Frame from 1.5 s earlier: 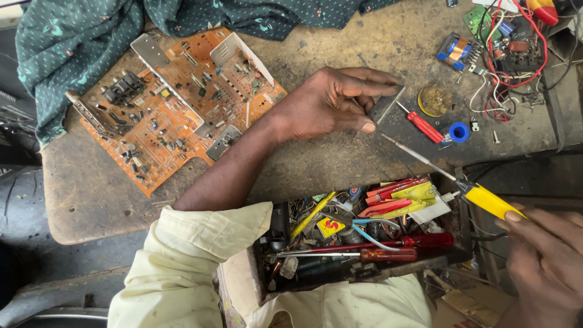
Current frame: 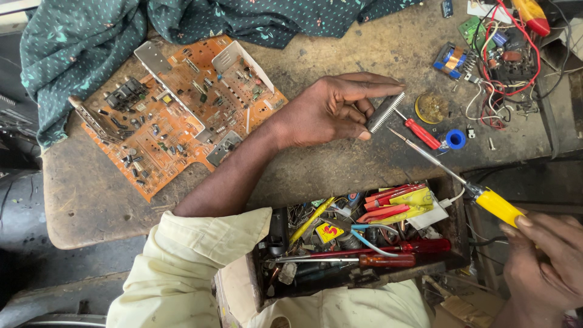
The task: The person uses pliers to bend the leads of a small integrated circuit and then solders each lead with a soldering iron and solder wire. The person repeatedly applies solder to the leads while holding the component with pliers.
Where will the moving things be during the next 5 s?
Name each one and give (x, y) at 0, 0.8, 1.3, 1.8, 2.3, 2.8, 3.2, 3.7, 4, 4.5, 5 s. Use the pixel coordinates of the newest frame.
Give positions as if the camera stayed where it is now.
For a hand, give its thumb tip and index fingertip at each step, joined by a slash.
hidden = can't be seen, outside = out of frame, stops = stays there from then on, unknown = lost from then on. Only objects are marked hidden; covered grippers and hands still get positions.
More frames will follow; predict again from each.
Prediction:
black integrated circuit chip: (384, 112) (385, 111) (385, 115) (382, 115) (379, 114) (382, 112) (382, 114) (381, 115) (380, 116) (381, 113) (365, 61)
yellow-handled soldering iron: (486, 198) (496, 193) (489, 191) (485, 192) (477, 193) (488, 195) (482, 194) (481, 193) (480, 192) (488, 191) (456, 180)
left hand: (367, 143)/(405, 89) (369, 141)/(405, 84) (365, 144)/(405, 95) (367, 141)/(404, 95) (364, 140)/(400, 96) (368, 140)/(403, 92) (367, 139)/(401, 94) (366, 140)/(400, 95) (366, 139)/(399, 96) (366, 139)/(402, 94) (360, 95)/(366, 25)
right hand: (509, 223)/(521, 219) (517, 223)/(529, 220) (514, 218)/(524, 216) (515, 220)/(518, 220) (519, 223)/(507, 213) (515, 233)/(519, 223) (515, 221)/(520, 215) (516, 217)/(521, 212) (517, 216)/(521, 211) (509, 231)/(500, 216) (515, 214)/(519, 212)

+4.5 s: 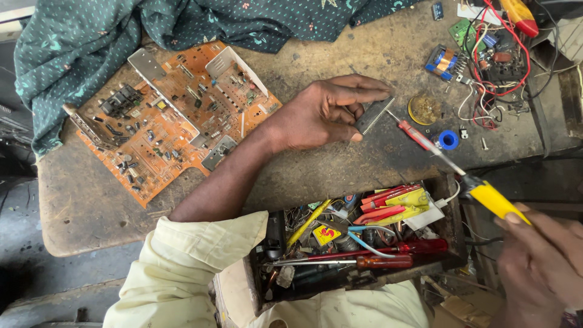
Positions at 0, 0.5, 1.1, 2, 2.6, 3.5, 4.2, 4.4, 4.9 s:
black integrated circuit chip: (373, 116) (356, 65) (361, 76) (362, 95) (359, 102) (365, 113) (375, 118) stops
yellow-handled soldering iron: (481, 191) (449, 181) (487, 191) (511, 184) (509, 182) (505, 194) (478, 203) (475, 204) (472, 204)
left hand: (359, 142)/(393, 97) (352, 98)/(356, 31) (358, 108)/(365, 44) (366, 105)/(381, 74) (365, 106)/(373, 65) (367, 146)/(379, 79) (363, 149)/(390, 88) stops
right hand: (503, 230)/(494, 215) (507, 213)/(511, 211) (507, 214)/(509, 211) (525, 213)/(536, 206) (523, 216)/(537, 208) (525, 228)/(537, 219) (500, 225)/(514, 217) (499, 225)/(511, 217) (496, 224)/(508, 220)

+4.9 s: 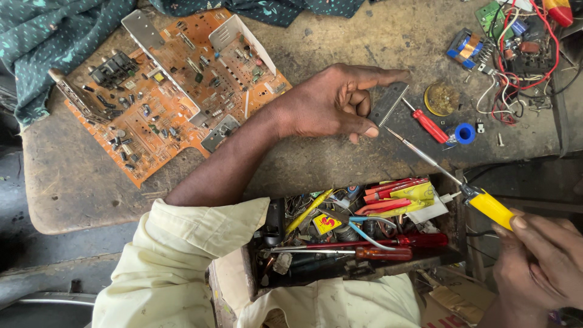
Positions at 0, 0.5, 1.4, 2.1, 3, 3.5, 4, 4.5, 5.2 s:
right hand: (503, 221)/(516, 218) (510, 221)/(513, 219) (511, 220)/(515, 217) (512, 221)/(518, 219) (522, 223)/(519, 220) (512, 219)/(518, 219) (528, 220)/(525, 216) (513, 217)/(518, 219) (526, 221)/(523, 218)

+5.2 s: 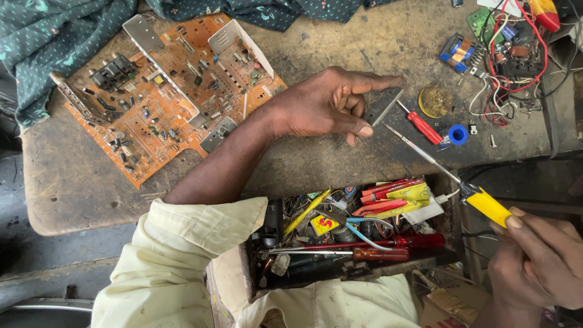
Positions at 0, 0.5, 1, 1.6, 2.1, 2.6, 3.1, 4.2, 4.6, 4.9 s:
black integrated circuit chip: (383, 107) (382, 108) (382, 108) (372, 64) (377, 92) (380, 105) stops
yellow-handled soldering iron: (478, 199) (472, 199) (471, 197) (561, 217) (495, 189) (470, 195) (466, 194) (475, 194) (468, 194) (468, 194)
left hand: (371, 135)/(405, 78) (370, 135)/(403, 81) (369, 137)/(403, 82) (365, 100)/(380, 37) (368, 124)/(401, 64) (362, 134)/(399, 82) (364, 131)/(397, 85) (369, 131)/(394, 86) stops
right hand: (515, 218)/(512, 216) (509, 216)/(509, 215) (504, 215)/(507, 215) (538, 237)/(552, 228) (509, 220)/(517, 211) (496, 218)/(504, 215) (486, 214)/(499, 211) (503, 217)/(502, 213) (499, 219)/(498, 214) (498, 219)/(497, 214)

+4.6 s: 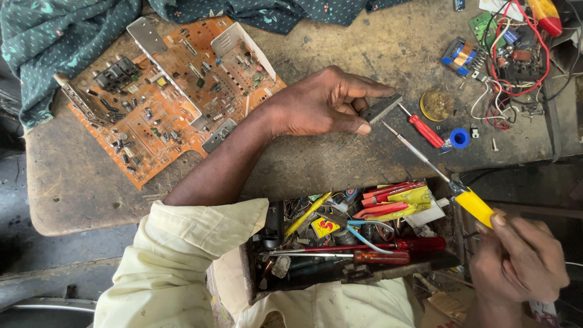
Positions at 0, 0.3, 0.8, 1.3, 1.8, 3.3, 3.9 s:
yellow-handled soldering iron: (466, 199) (467, 198) (474, 199) (469, 198) (467, 198) (498, 199) (531, 195)
left hand: (367, 134)/(392, 90) (369, 133)/(394, 91) (370, 132)/(393, 89) (368, 133)/(392, 90) (370, 134)/(393, 91) (372, 134)/(408, 85) (369, 133)/(408, 74)
right hand: (497, 224)/(496, 218) (496, 224)/(495, 219) (505, 224)/(503, 218) (499, 224)/(498, 218) (497, 222)/(495, 219) (509, 227)/(524, 218) (539, 229)/(558, 216)

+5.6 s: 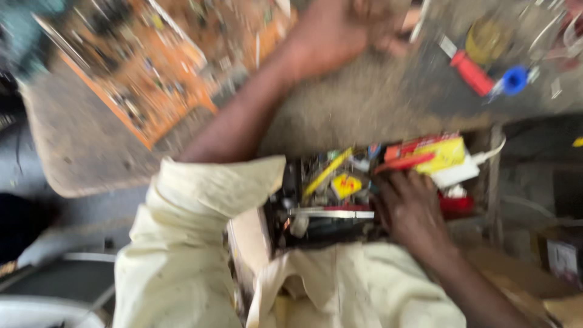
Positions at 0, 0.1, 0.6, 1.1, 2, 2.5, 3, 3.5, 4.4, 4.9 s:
black integrated circuit chip: (416, 20) (427, 3) (413, 18) (420, 32) (423, 49) (430, 52) (433, 52) (435, 57) (440, 43) (436, 20)
blue-handled needle-nose pliers: (375, 185) (377, 185) (408, 187) (432, 140) (423, 127) (425, 120) (425, 116) (427, 112) (430, 101) (437, 115)
left hand: (421, 18)/outside (424, 12)/outside (407, 32)/outside (408, 53)/outside (416, 63)/(464, 20) (423, 57)/(467, 20) (423, 47)/(465, 17) (425, 48)/(469, 23) (431, 24)/(471, 2) (420, 6)/outside
right hand: (375, 197)/(376, 175) (374, 198)/(375, 175) (415, 190)/(395, 179) (429, 166)/(403, 151) (429, 150)/(396, 139) (430, 141)/(396, 131) (428, 136)/(398, 127) (428, 128)/(400, 128) (435, 125)/(395, 117) (442, 138)/(400, 126)

